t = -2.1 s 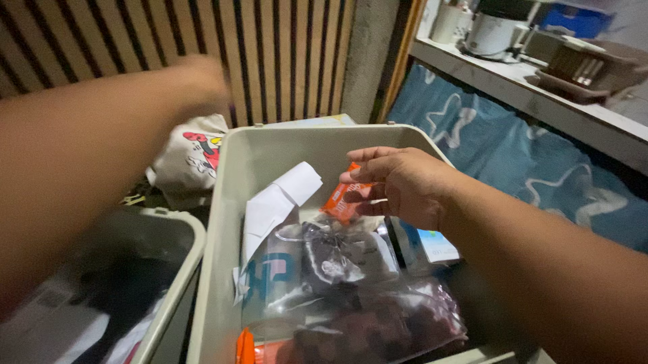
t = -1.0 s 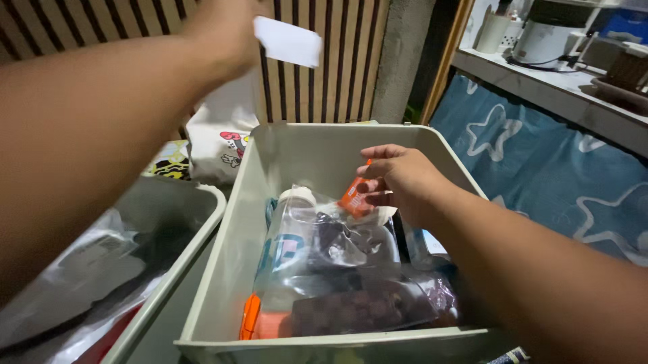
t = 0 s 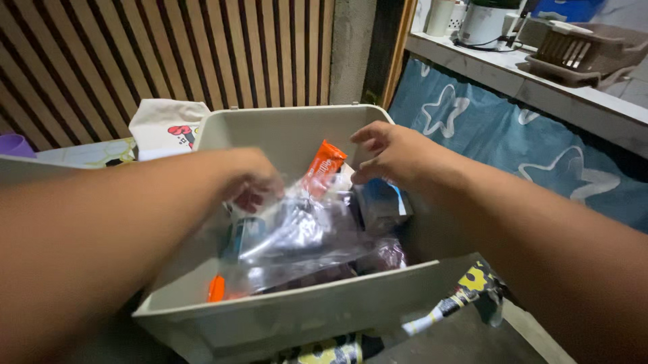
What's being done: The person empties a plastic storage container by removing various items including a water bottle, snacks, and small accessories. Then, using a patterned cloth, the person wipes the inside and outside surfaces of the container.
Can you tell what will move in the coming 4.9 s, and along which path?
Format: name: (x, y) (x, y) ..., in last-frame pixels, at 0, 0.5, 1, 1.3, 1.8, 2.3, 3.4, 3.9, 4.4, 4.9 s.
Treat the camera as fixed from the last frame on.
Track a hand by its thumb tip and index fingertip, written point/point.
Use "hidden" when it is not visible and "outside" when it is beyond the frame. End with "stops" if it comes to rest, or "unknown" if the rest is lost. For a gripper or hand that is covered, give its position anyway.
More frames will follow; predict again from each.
clear plastic bag: (299, 233) (274, 91) (118, 56) (108, 114) (178, 126) stops
crumpled white wrapper: (319, 225) (319, 225) (319, 225) (319, 225) (319, 225) (318, 198) hidden hidden hidden hidden
flat black pouch: (288, 230) (288, 230) (288, 230) (288, 230) (288, 230) (288, 230) (288, 230) (305, 229) (163, 79) (175, 164)
left hand: (277, 198)/(275, 196) (269, 96)/(272, 105) (179, 91)/(181, 90) (170, 133)/(165, 132) (294, 201)/(283, 200) (306, 174)/(304, 187) (285, 183)/(271, 192) (309, 217)/(302, 218) (161, 90)/(154, 100) (144, 130)/(137, 131)
right hand: (357, 182)/(355, 140) (342, 138)/(330, 129) (362, 108)/(353, 121) (365, 162)/(358, 153) (360, 187)/(357, 171) (351, 183)/(347, 170) (346, 171)/(339, 154) (345, 174)/(337, 156) (344, 172)/(339, 156) (355, 174)/(348, 158)

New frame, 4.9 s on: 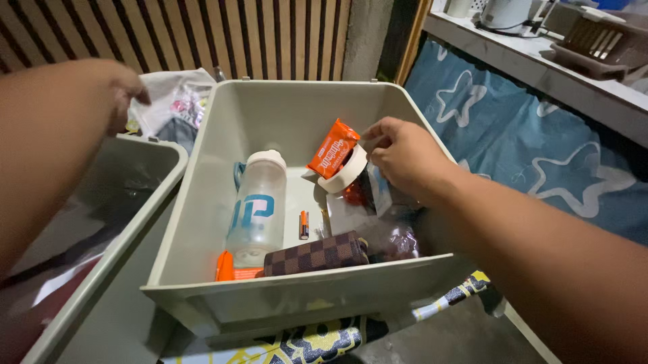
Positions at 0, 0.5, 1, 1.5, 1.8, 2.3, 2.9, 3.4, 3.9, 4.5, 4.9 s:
orange packet: (333, 149) (333, 149) (348, 148) (307, 126) (263, 56) (138, 116) hidden hidden hidden hidden hidden
roll of masking tape: (344, 170) (344, 170) (366, 165) (325, 152) (282, 85) (149, 119) hidden hidden hidden hidden hidden
blue and white box: (387, 190) (414, 175) (417, 175) (389, 180) (389, 180) (389, 180) (389, 180) (396, 174) (392, 169) (233, 43) (179, 113)
left hand: (154, 101)/(147, 102) (332, 155)/(310, 142) (357, 190)/(321, 143) (322, 149)/(287, 134) (265, 75)/(263, 76) (141, 103)/(151, 108) (181, 84)/(170, 81) (390, 165)/(380, 186) (387, 178)/(379, 184) (233, 39)/(231, 53) (165, 99)/(157, 106)
right hand: (369, 157)/(362, 140) (432, 179)/(426, 140) (424, 190)/(417, 155) (405, 144)/(396, 112) (336, 105)/(338, 69) (310, 141)/(308, 111) (362, 124)/(357, 93) (408, 187)/(398, 163) (418, 171)/(396, 153) (367, 128)/(351, 108) (364, 146)/(349, 134)

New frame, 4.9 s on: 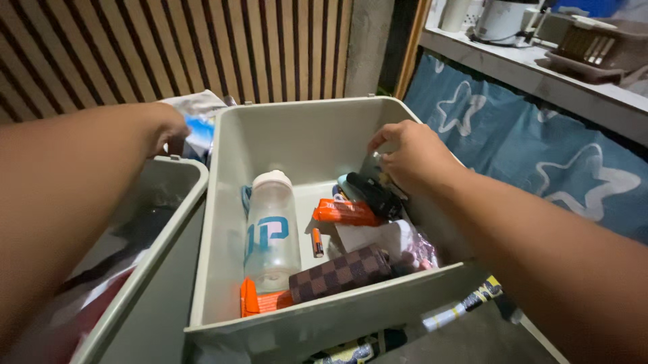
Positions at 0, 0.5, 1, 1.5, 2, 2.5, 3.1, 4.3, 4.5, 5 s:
blue and white box: (198, 136) (205, 149) (205, 149) (205, 149) (205, 149) (205, 149) hidden hidden hidden hidden
clear water bottle with teal logo: (271, 232) (271, 232) (273, 242) (293, 224) (226, 61) (175, 125) (200, 139) stops
black stapler: (374, 196) (374, 196) (374, 196) (374, 196) (374, 196) (374, 196) (374, 196) (386, 199) (384, 198) (401, 123)
left hand: (185, 123)/(177, 130) (222, 106)/(187, 92) (297, 239)/(288, 184) (318, 235)/(293, 160) (244, 61)/(211, 38) (185, 151)/(157, 116) (279, 97)/(265, 99) (360, 203)/(373, 186) (357, 204)/(370, 186) (370, 129)/(394, 93)
right hand: (385, 160)/(370, 149) (386, 167)/(372, 163) (375, 180)/(356, 175) (380, 171)/(360, 163) (371, 137)/(360, 121) (367, 171)/(353, 165) (362, 173)/(351, 162) (437, 146)/(411, 131) (436, 145)/(413, 128) (406, 70)/(381, 101)

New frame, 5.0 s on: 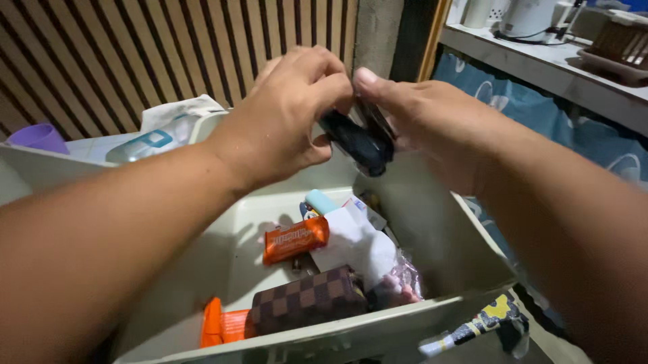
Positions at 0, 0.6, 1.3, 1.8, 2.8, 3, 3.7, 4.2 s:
black stapler: (360, 136) (301, 172) (304, 107) (458, 82) hidden hidden hidden hidden
white paper sheet: (356, 243) (356, 243) (356, 243) (356, 243) (352, 178) (312, 74) hidden hidden
light blue case: (321, 202) (321, 202) (321, 202) (321, 202) (321, 202) (321, 202) (321, 202) (345, 230)
left hand: (328, 142)/(347, 103) (293, 127)/(313, 146) (280, 64)/(311, 82) (342, 146)/(340, 152) (327, 160)/(330, 155) (269, 75)/(276, 80) (310, 149)/(301, 154) (307, 236)/(320, 214)
right hand: (365, 77)/(346, 110) (323, 119)/(315, 152) (318, 110)/(302, 133) (453, 79)/(453, 109) (434, 143)/(432, 131) (431, 116)/(430, 97) (383, 174)/(364, 164) (372, 182)/(355, 174)

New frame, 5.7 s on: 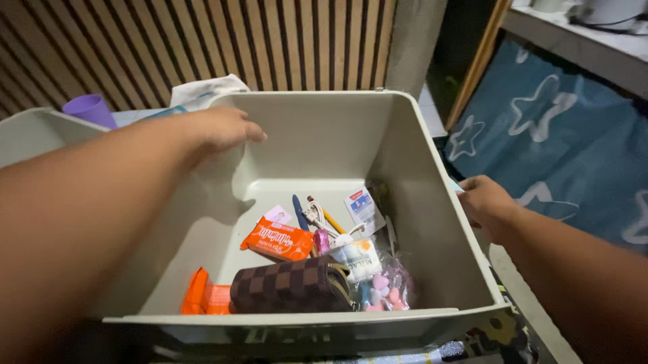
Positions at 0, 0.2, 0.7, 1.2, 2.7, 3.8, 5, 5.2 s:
orange packet: (277, 240) (277, 240) (277, 240) (297, 184) (460, 173) hidden hidden hidden
small pink card: (277, 214) (277, 214) (277, 214) (277, 214) (277, 214) (277, 214) (329, 177) (347, 186)
left hand: (263, 139)/(246, 117) (263, 141)/(253, 129) (280, 249)/(286, 229) (307, 203)/(298, 198) (350, 168)/(344, 171) (322, 162)/(317, 169) (328, 182)/(320, 181) (347, 183)/(344, 184)
right hand: (448, 190)/(445, 193) (449, 192)/(446, 183) (459, 156)/(460, 134) (419, 98)/(419, 74) (454, 184)/(467, 169) (403, 129)/(395, 135) (373, 145)/(360, 110) (352, 177)/(345, 155)

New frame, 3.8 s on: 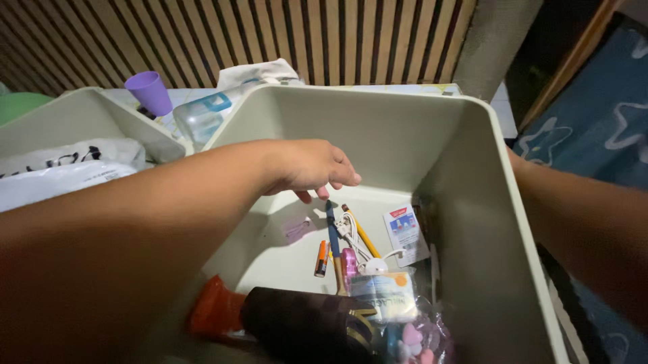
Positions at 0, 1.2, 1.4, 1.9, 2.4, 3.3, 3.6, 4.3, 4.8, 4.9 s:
small pink card: (298, 227) (362, 203) (380, 230) (378, 209) (367, 224) (434, 134) (515, 90) (504, 87) (394, 85) hidden
bunch of pens, pencil and cable: (347, 243) (347, 243) (347, 243) (347, 243) (344, 273) (377, 97) (390, 56) hidden hidden hidden
left hand: (357, 181)/(351, 185) (361, 204)/(352, 201) (383, 218)/(380, 215) (335, 245)/(358, 236) (319, 281)/(333, 277) (340, 116)/(355, 99) (377, 51)/(380, 45) (381, 88)/(377, 86) (327, 106)/(325, 112) (309, 129)/(309, 137)
right hand: (465, 143)/(453, 148) (424, 181)/(414, 130) (389, 217)/(386, 183) (396, 198)/(396, 178) (382, 210)/(382, 191) (466, 126)/(457, 116) (544, 88)/(543, 77) (525, 91)/(525, 85) (406, 91)/(418, 75) (410, 102)/(413, 90)

